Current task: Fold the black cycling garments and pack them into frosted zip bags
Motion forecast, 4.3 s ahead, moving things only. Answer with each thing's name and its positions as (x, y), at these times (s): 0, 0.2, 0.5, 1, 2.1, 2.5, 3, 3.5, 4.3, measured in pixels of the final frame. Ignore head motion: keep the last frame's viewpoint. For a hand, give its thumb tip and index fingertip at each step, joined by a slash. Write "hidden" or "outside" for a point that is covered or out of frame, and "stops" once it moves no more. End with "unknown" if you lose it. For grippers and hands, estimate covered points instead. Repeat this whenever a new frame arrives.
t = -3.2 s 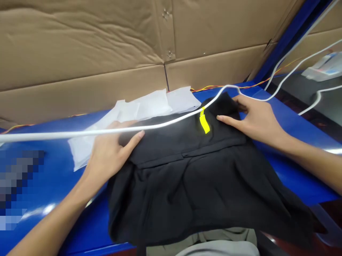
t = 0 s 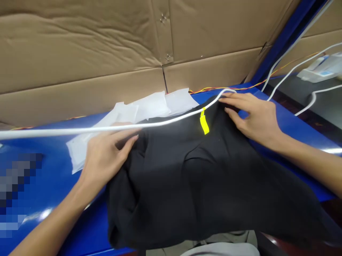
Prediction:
black cycling garment with white logo: (190, 174) (190, 173) (190, 178) (190, 181) (192, 178) (191, 176) (195, 189) (196, 177) (188, 161)
left hand: (135, 134)/(141, 130) (135, 138)/(142, 125) (165, 197)/(185, 159) (163, 193)/(182, 158) (155, 190)/(166, 194) (155, 198)/(162, 192) outside outside/(137, 217) (147, 146)/(148, 141)
right hand: (225, 111)/(217, 103) (214, 124)/(208, 111) (210, 177)/(187, 148) (210, 158)/(193, 144) (255, 199)/(252, 199) (247, 193)/(254, 206) unknown

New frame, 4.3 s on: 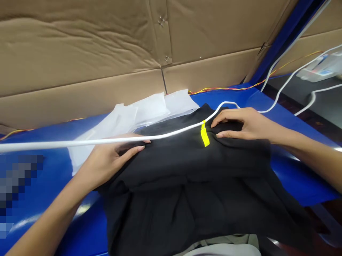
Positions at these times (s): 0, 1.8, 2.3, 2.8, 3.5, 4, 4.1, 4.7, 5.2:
black cycling garment with white logo: (187, 162) (173, 171) (169, 159) (170, 153) (172, 155) (172, 156) (172, 156) (172, 162) (177, 164)
left hand: (146, 148)/(147, 142) (179, 213)/(180, 169) (154, 150)/(153, 146) (159, 151)/(158, 141) (153, 161)/(157, 149) (153, 160)/(152, 156) (155, 161)/(155, 151) (141, 159)/(134, 157) (155, 189)/(181, 163)
right hand: (215, 140)/(211, 130) (227, 186)/(188, 135) (204, 173)/(192, 150) (212, 161)/(213, 164) (219, 156)/(233, 162) (222, 153)/(222, 157) (224, 153)/(214, 154) (210, 160)/(190, 146) (211, 154)/(196, 146)

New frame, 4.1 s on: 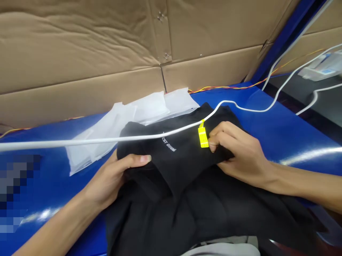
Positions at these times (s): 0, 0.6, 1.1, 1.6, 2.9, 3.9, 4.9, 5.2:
black cycling garment with white logo: (171, 156) (171, 162) (176, 164) (180, 161) (190, 159) (181, 158) (182, 152) (186, 155)
left hand: (153, 162)/(154, 151) (139, 159)/(132, 157) (153, 190)/(180, 164) (160, 184)/(177, 159) (174, 180)/(189, 154) (171, 164)/(174, 147) (155, 150)/(161, 130) (136, 137)/(136, 133)
right hand: (224, 153)/(214, 154) (210, 160)/(190, 146) (211, 155)/(196, 146) (204, 149)/(210, 142) (214, 157)/(198, 132) (204, 180)/(191, 169) (212, 149)/(194, 144) (209, 153)/(194, 136)

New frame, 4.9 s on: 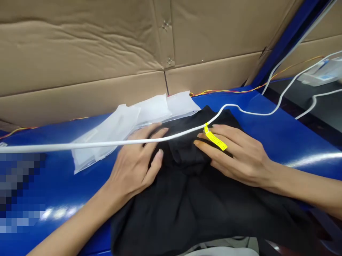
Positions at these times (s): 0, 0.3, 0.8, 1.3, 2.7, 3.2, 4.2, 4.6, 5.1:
black cycling garment with white logo: (184, 153) (188, 155) (188, 154) (188, 156) (185, 164) (184, 167) (185, 162) (185, 162) (186, 156)
frosted zip bag: (105, 136) (107, 132) (102, 131) (149, 119) (182, 129) (180, 128) (188, 130) (188, 129) (192, 132)
left hand: (159, 150)/(164, 132) (139, 137)/(139, 134) (137, 136)/(127, 133) (150, 142)/(160, 123) (148, 147)/(166, 141) (156, 151)/(172, 142) (160, 160)/(184, 148) (163, 162)/(180, 149) (166, 160)/(175, 155)
right hand: (213, 151)/(196, 145) (210, 154)/(195, 138) (211, 147)/(196, 142) (214, 146)/(197, 144) (215, 182)/(199, 183) (207, 184)/(201, 188) (210, 157)/(198, 152) (208, 160)/(189, 158) (212, 158)/(194, 152)

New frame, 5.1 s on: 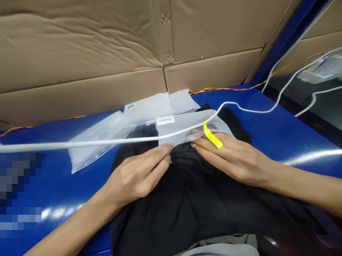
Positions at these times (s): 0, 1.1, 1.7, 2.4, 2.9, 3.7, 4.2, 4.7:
black cycling garment with white logo: (185, 155) (191, 155) (190, 151) (188, 155) (187, 152) (140, 120) (116, 114) (118, 121)
frosted zip bag: (191, 129) (193, 133) (192, 132) (190, 139) (187, 140) (141, 118) (114, 117) (114, 116)
left hand: (165, 159)/(174, 154) (175, 162)/(186, 141) (170, 159)/(173, 165) (162, 155)/(182, 137) (153, 157)/(175, 145) (119, 125)/(130, 114) (102, 122)/(105, 111) (117, 126)/(117, 110)
right hand: (211, 156)/(193, 150) (219, 156)/(199, 156) (203, 163)/(195, 148) (208, 160)/(192, 156) (207, 164)/(192, 161) (211, 161)/(196, 161) (210, 158)/(197, 157) (205, 160)/(196, 156)

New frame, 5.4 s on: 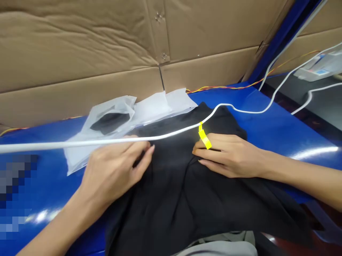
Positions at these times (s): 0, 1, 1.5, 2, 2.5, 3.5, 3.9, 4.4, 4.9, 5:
black cycling garment with white logo: (187, 183) (193, 200) (193, 185) (186, 161) (186, 159) (187, 159) (200, 174) (196, 184) (177, 183) (172, 175)
left hand: (148, 146)/(143, 151) outside (149, 164)/(143, 167) unknown
right hand: (203, 162)/(196, 158) (249, 207)/(240, 224) unknown

